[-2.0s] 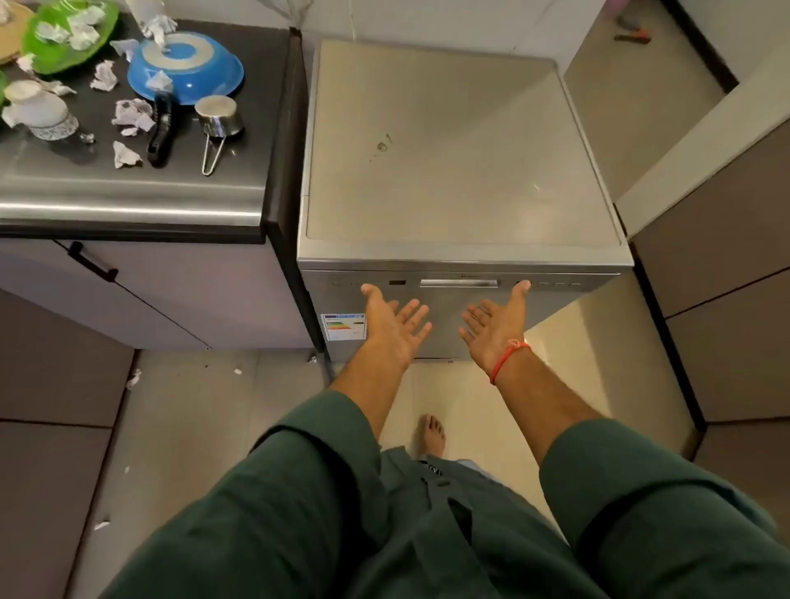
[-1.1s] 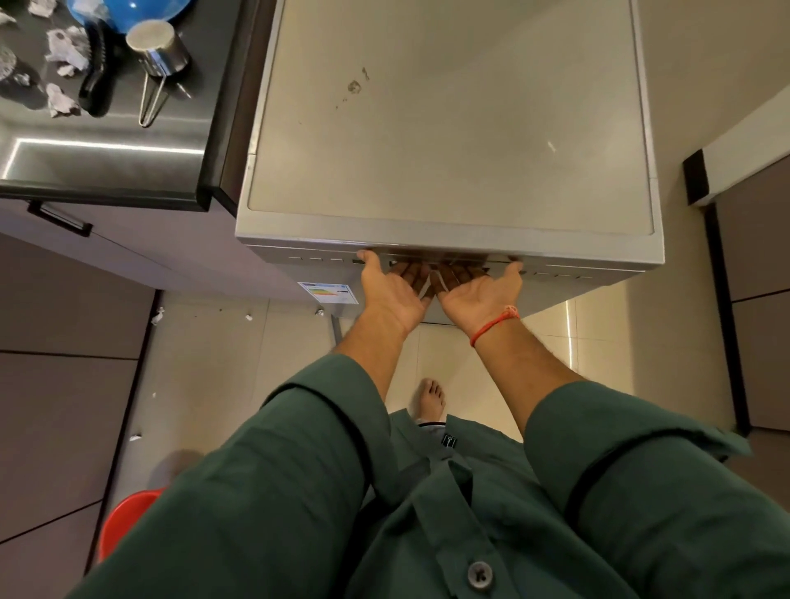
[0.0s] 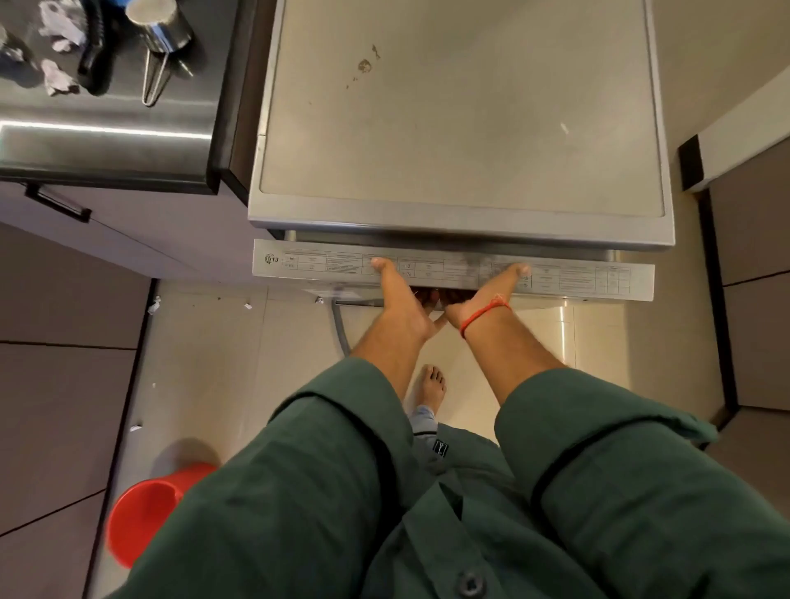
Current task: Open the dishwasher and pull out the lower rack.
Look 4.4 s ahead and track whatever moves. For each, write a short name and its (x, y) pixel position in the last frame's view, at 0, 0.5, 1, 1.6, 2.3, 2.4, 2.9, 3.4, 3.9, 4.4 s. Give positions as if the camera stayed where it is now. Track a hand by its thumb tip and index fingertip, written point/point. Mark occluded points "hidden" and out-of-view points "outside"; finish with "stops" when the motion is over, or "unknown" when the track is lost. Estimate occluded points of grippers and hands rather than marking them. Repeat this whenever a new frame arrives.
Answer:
dishwasher door: (449, 277) (448, 286) (446, 287) (434, 364) (439, 395) (438, 400) (432, 405) (425, 412) (419, 398) (416, 396)
left hand: (384, 251)/(431, 269) (430, 258)/(424, 258) (409, 290)/(394, 251) (373, 434)/(386, 363) (370, 502)/(369, 430) (376, 503)/(371, 432) (379, 539)/(370, 466) (382, 546)/(371, 496) (386, 535)/(375, 493) (384, 528)/(374, 489)
right hand: (524, 256)/(480, 273) (466, 251)/(463, 270) (461, 306)/(480, 258) (438, 433)/(462, 365) (448, 520)/(467, 438) (451, 523)/(470, 441) (445, 558)/(458, 477) (442, 538)/(449, 484) (429, 556)/(437, 493) (414, 535)/(428, 491)

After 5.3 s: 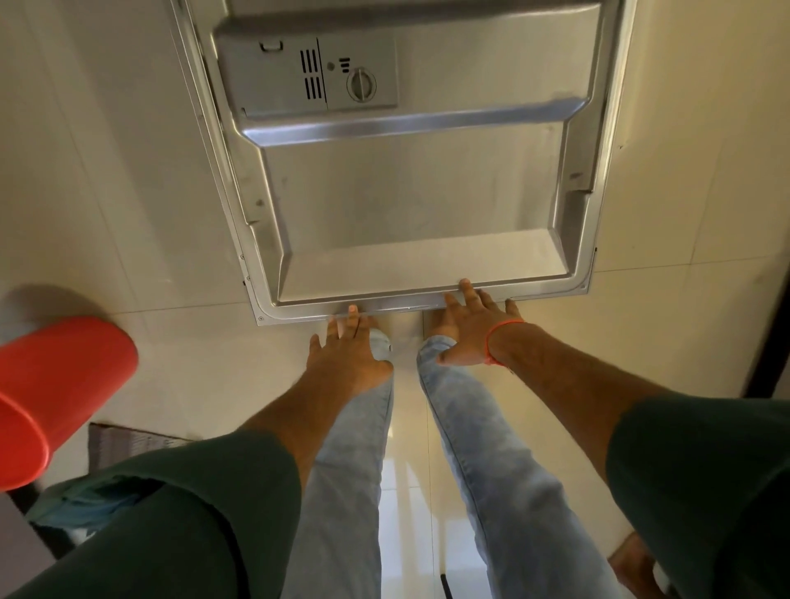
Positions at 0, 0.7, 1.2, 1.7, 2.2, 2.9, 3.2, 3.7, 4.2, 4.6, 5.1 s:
dishwasher door: (413, 124) (413, 96) stops
lower wire dishwasher rack: outside outside outside outside outside outside outside outside outside (427, 14) (427, 14)
left hand: (390, 360)/(365, 308) (323, 92)/(310, 41) outside outside outside (301, 177)/(256, 54) (317, 263)/(280, 170) (336, 333)/(295, 254) (334, 330)/(306, 267) (315, 330)/(220, 240) unknown
right hand: (437, 357)/(447, 288) (491, 97)/(489, 23) outside outside outside (507, 163)/(542, 26) (502, 250)/(530, 144) (495, 322)/(516, 230) (483, 319)/(520, 227) (517, 284)/(618, 192) unknown

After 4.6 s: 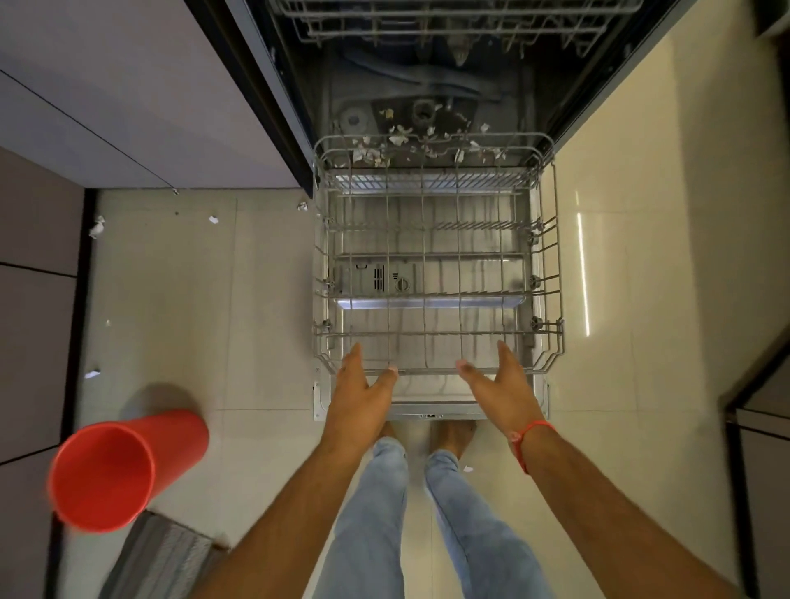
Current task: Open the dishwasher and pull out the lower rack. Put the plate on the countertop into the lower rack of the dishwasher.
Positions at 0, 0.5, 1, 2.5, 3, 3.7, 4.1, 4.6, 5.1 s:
left hand: (391, 364)/(359, 338) (308, 373)/(257, 311) unknown
right hand: (458, 358)/(500, 334) (501, 281)/(559, 248) unknown

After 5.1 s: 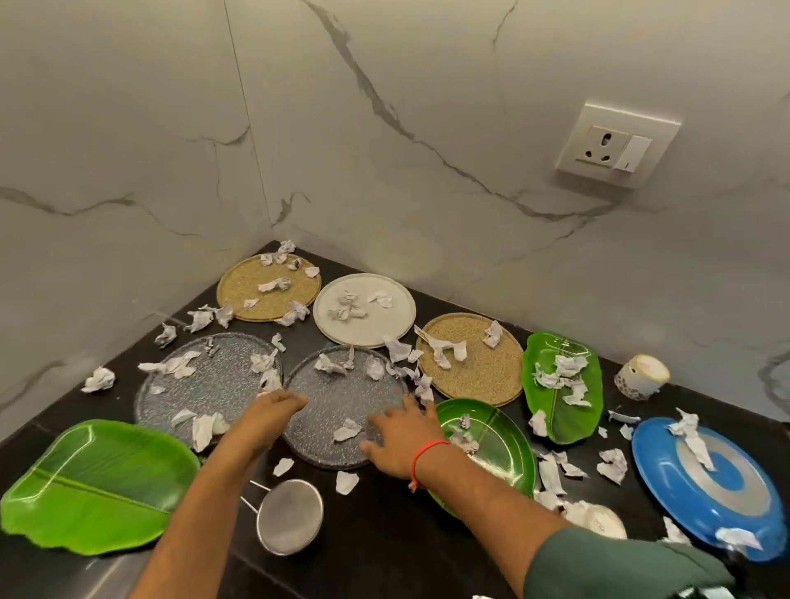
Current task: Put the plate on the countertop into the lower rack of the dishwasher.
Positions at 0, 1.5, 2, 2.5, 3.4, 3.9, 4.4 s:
dark grey speckled plate: (344, 406) (333, 315) (453, 405) outside outside hidden hidden
left hand: (306, 396)/(302, 395) (322, 330)/(320, 304) (428, 368)/(437, 362) outside outside unknown
right hand: (360, 439)/(370, 413) (404, 409)/(418, 370) (559, 421)/(571, 397) outside unknown

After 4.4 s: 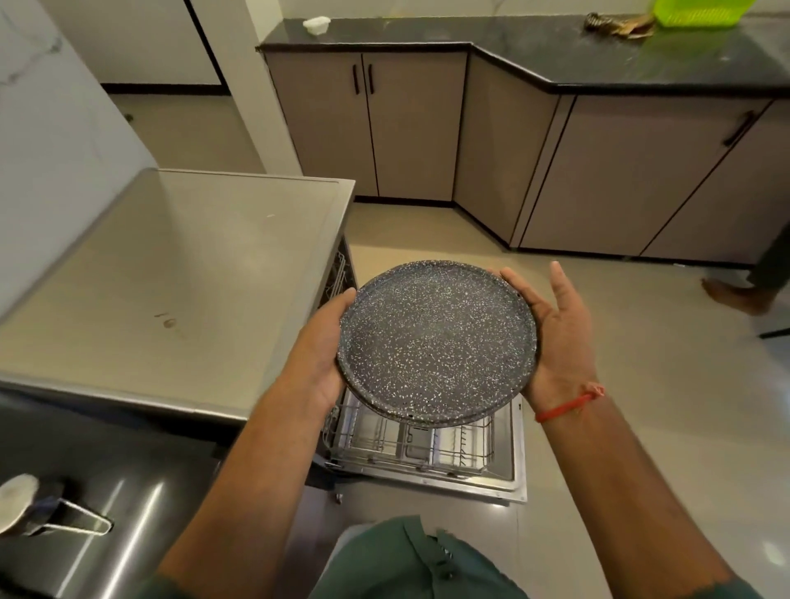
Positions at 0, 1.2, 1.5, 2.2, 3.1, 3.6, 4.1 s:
dark grey speckled plate: (437, 342) (448, 346) (459, 311) (458, 318) stops
left hand: (361, 293)/(383, 308) (411, 338)/(418, 338) (427, 313)/(428, 311) (432, 314)/(431, 313) (449, 333)/(431, 316) (436, 311)/(415, 295) (422, 281)/(393, 262)
right hand: (551, 265)/(500, 278) (485, 342)/(481, 341) (493, 316)/(489, 314) (487, 319)/(487, 318) (467, 331)/(485, 315) (456, 306)/(476, 292) (464, 266)/(478, 246)

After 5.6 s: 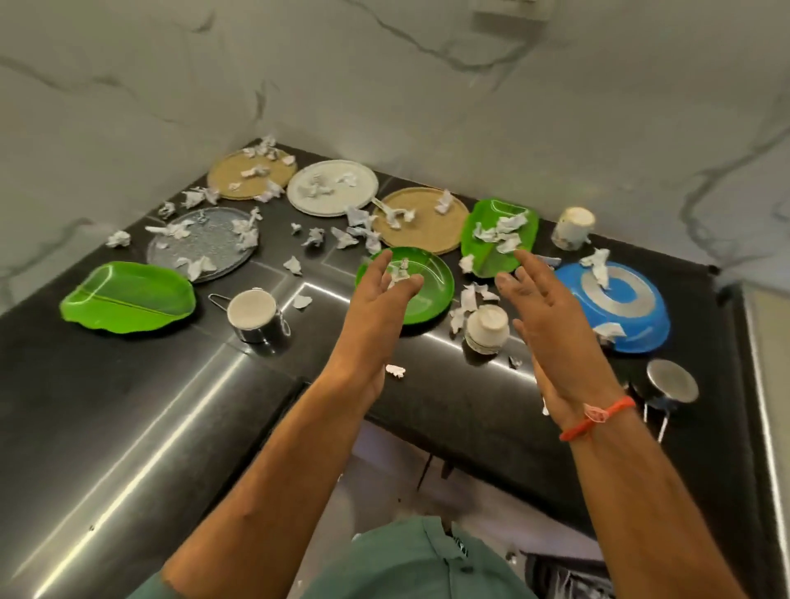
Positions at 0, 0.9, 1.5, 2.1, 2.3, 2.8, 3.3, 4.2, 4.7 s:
tan speckled plate: (421, 220) (421, 220) (419, 223) (396, 158) (387, 120) (510, 205) (695, 369) outside outside
left hand: (428, 276)/(396, 245) (407, 194)/(400, 182) (400, 201)/(396, 189) (394, 115)/(391, 127) (397, 83)/(393, 90) (473, 146)/(478, 158) (664, 242)/(679, 262) outside outside
right hand: (501, 273)/(518, 242) (415, 218)/(427, 218) (413, 223)/(427, 231) (422, 218)/(431, 221) (433, 212)/(440, 213) (599, 191)/(568, 197) outside outside unknown

